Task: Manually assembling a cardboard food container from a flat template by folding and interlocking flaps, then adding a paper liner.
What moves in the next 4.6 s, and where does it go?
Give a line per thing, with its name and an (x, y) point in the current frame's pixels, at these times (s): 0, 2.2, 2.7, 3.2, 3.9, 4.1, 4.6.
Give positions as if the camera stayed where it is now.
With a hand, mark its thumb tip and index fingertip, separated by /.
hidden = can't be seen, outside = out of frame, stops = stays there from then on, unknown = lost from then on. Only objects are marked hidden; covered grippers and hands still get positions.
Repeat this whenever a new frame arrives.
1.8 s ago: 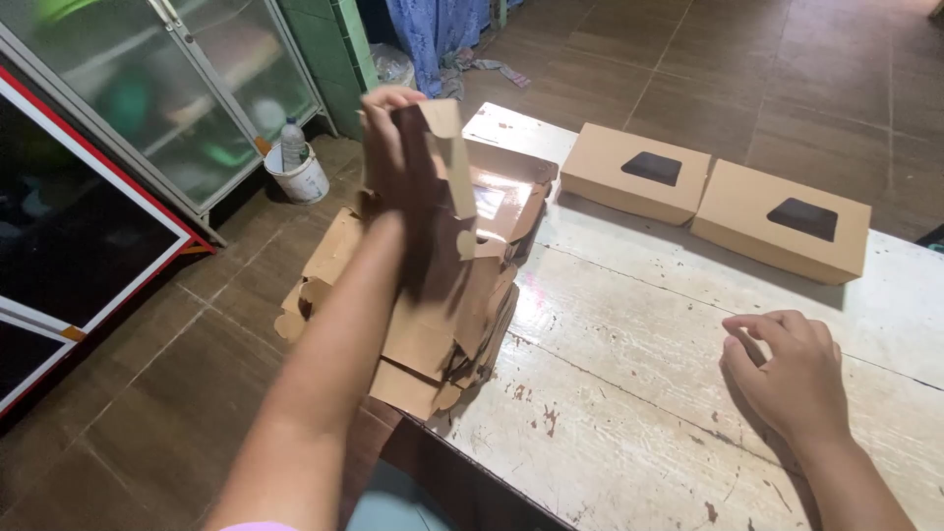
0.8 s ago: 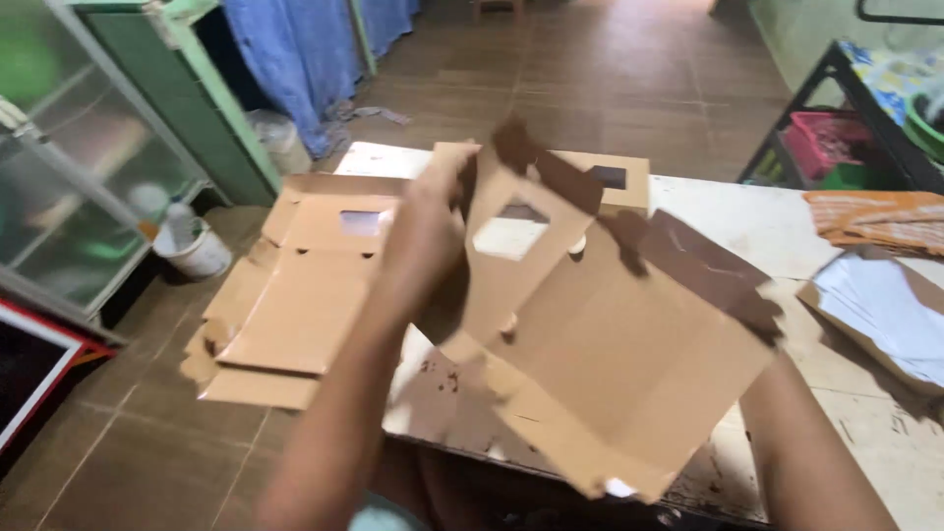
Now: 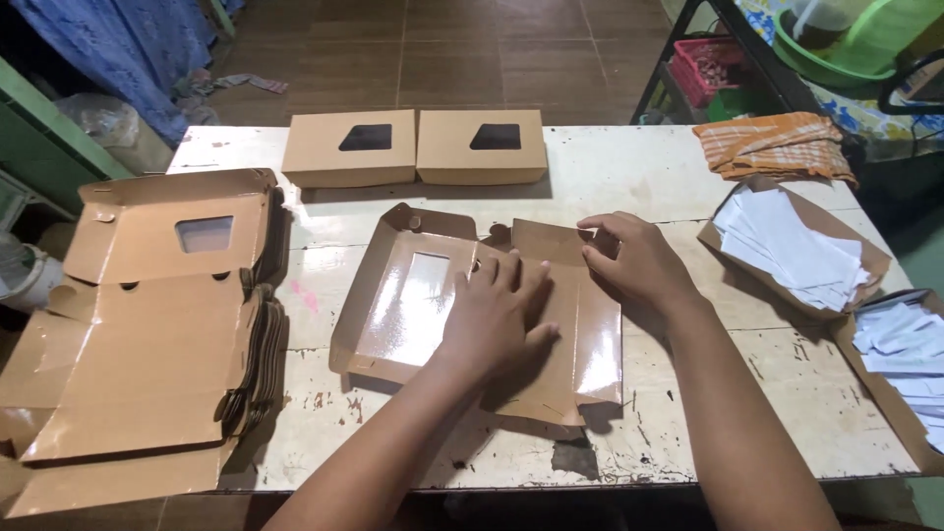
brown cardboard box template with window: (484, 317) (500, 309) (501, 302) (500, 305) (517, 328) (515, 333) (516, 338)
right hand: (587, 254)/(579, 227) (560, 289)/(578, 229) (547, 295)/(559, 277) (568, 270)/(557, 251) (588, 270)/(588, 279) (583, 278)/(588, 296) (561, 308)/(562, 309)

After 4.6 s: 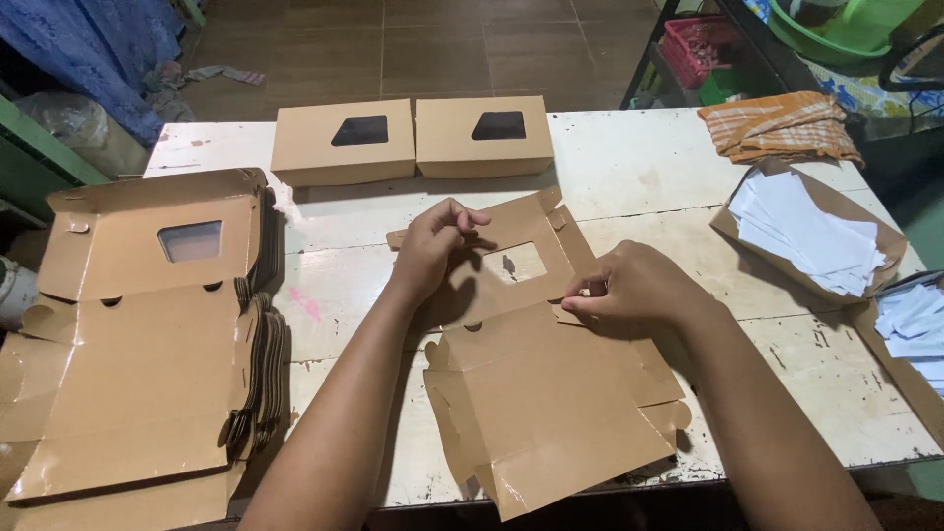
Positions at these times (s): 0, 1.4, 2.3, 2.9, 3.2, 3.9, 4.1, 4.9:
left hand: (471, 242)/(479, 238) (487, 244)/(481, 251) (495, 252)/(500, 235) (494, 252)/(502, 242) (494, 250)/(502, 242) (494, 247)/(501, 243) (495, 248)/(501, 243) (507, 257)/(514, 253)
right hand: (574, 309)/(574, 310) (580, 293)/(568, 275) (563, 260)/(559, 236) (552, 277)/(552, 236) (552, 277)/(552, 237) (573, 230)/(588, 250) (574, 234)/(589, 241) (556, 257)/(548, 239)

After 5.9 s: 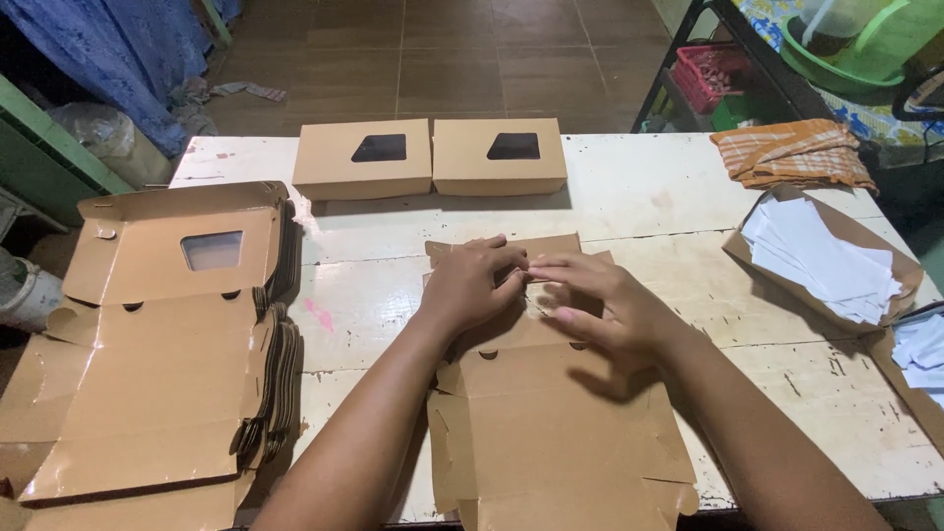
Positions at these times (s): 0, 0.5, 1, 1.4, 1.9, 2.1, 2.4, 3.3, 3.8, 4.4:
brown cardboard box template with window: (538, 372) (557, 361) (559, 362) (561, 361) (558, 362) (546, 356) stops
left hand: (520, 275)/(526, 271) (477, 249)/(477, 211) (501, 268)/(515, 220) (502, 268)/(514, 227) (508, 269)/(519, 225) (493, 252)/(502, 216) (489, 245)/(481, 211) (468, 247)/(486, 256) (479, 247)/(482, 255) (483, 245)/(488, 255)
right hand: (555, 314)/(529, 276) (566, 289)/(561, 257) (567, 286)/(560, 261) (569, 285)/(560, 262) (569, 281)/(561, 265) (545, 296)/(541, 247) (545, 300)/(539, 245) (550, 289)/(552, 236) (546, 294)/(543, 261) (554, 283)/(549, 256)

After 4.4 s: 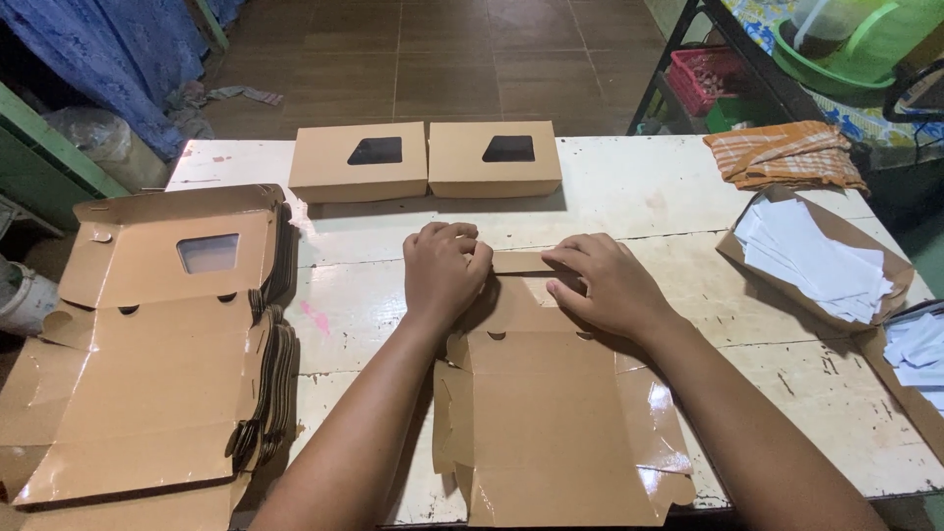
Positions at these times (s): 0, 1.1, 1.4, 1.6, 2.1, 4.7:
brown cardboard box template with window: (541, 358) (545, 372) (544, 369) (545, 370) (546, 373) (527, 371)
left hand: (480, 247)/(485, 256) (500, 271)/(510, 240) (510, 281)/(514, 258) (510, 282)/(512, 263) (510, 282)/(508, 266) (501, 328)/(491, 297)
right hand: (551, 283)/(545, 257) (572, 253)/(574, 228) (570, 254)/(574, 225) (569, 254)/(573, 233) (571, 252)/(573, 233) unknown

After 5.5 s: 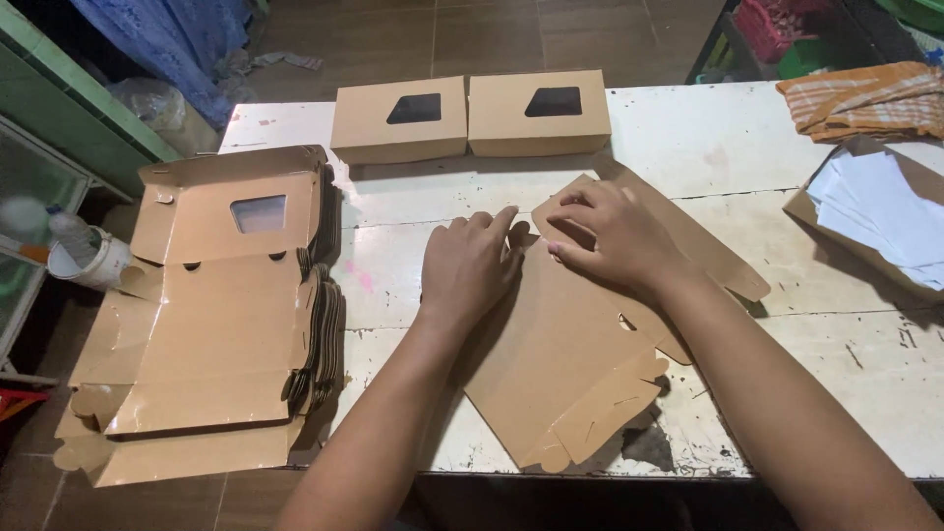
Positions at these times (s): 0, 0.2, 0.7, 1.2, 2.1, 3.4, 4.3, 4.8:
brown cardboard box template with window: (583, 307) (587, 302) (603, 291) (605, 289) (605, 284) (614, 272) stops
left hand: (515, 248)/(512, 217) (525, 249)/(523, 208) (550, 277)/(559, 250) (538, 289)/(549, 262) (498, 227)/(500, 187) (478, 238)/(493, 235) (487, 217)/(485, 215) (495, 217)/(488, 165)
right hand: (548, 250)/(551, 224) (538, 259)/(545, 218) (572, 240)/(582, 203) (577, 237)/(588, 203) (598, 235)/(607, 200) (560, 348)/(548, 230) (562, 378)/(532, 249) (558, 383)/(525, 255)

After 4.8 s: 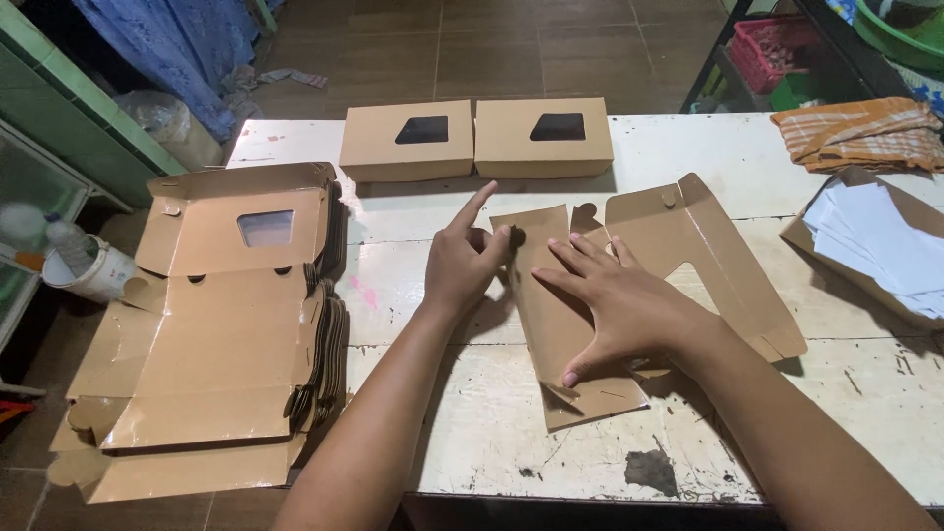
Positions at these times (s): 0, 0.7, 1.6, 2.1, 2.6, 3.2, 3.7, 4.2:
brown cardboard box template with window: (619, 298) (617, 301) (617, 296) (624, 284) (622, 290) (593, 364) (577, 344) (549, 341)
left hand: (500, 238)/(494, 186) (534, 280)/(546, 231) (503, 264)/(508, 236) (556, 291)/(537, 210) (571, 305)/(564, 210) (463, 203)/(453, 162) (477, 241)/(493, 228) (528, 294)/(557, 253)
right hand: (560, 405)/(528, 275) (584, 360)/(540, 266) (612, 309)/(587, 250) (584, 308)/(565, 251) (576, 300)/(550, 254) (566, 410)/(556, 354) (568, 412)/(560, 338) (577, 388)/(545, 318)

